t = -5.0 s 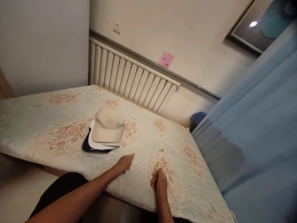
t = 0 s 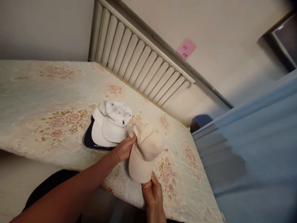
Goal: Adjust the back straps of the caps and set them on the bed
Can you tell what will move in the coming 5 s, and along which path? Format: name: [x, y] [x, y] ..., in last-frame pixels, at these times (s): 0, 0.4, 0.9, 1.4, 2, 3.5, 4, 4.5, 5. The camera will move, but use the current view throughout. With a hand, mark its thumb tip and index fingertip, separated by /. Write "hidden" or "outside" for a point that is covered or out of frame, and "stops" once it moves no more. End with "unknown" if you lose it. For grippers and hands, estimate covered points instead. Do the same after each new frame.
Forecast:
beige baseball cap: [146, 151] [146, 152] [150, 157] [155, 165] stops
right hand: [152, 173]/[151, 168] [153, 175]/[152, 169] [159, 178]/[159, 172] [167, 181]/[166, 175] [168, 181]/[167, 175] [167, 178]/[164, 177] [166, 177]/[160, 175] [162, 181]/[159, 174] [163, 181]/[160, 173]

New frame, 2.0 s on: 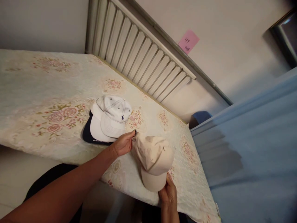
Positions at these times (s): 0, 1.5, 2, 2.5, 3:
right hand: [166, 175]/[165, 169] [166, 172]/[162, 171] [164, 171]/[159, 169] stops

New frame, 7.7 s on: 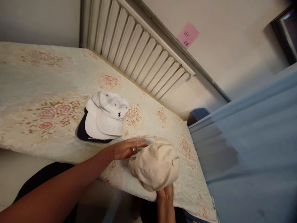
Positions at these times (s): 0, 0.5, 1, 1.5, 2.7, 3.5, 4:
beige baseball cap: [155, 164] [153, 165] [153, 161] [151, 160] [151, 158] [151, 145] [150, 148]
left hand: [140, 142]/[146, 142] [133, 131]/[138, 129] [135, 134]/[134, 134] [136, 138]/[136, 137] [137, 140]/[136, 144] [134, 135]/[136, 136] [135, 136]/[135, 139]

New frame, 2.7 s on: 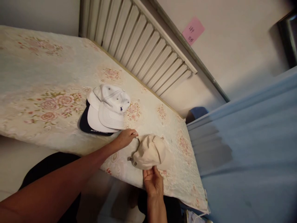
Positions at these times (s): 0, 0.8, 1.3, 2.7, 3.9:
beige baseball cap: [150, 152] [151, 139] [150, 143] [151, 144] [152, 145]
left hand: [138, 134]/[137, 138] [135, 129]/[137, 130] [137, 130]/[136, 133] [139, 161]/[138, 163] [138, 155]/[134, 158]
right hand: [153, 165]/[155, 163] [159, 146]/[159, 142] [151, 160]/[151, 154] [149, 161]/[151, 155] [146, 164]/[149, 157]

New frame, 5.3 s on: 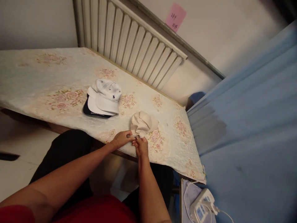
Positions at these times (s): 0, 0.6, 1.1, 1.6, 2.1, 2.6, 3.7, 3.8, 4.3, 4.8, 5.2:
right hand: [136, 137]/[137, 136] [137, 137]/[138, 138] [139, 137]/[140, 138] [137, 137]/[138, 136] [138, 138]/[139, 138] [140, 137]/[141, 139] stops

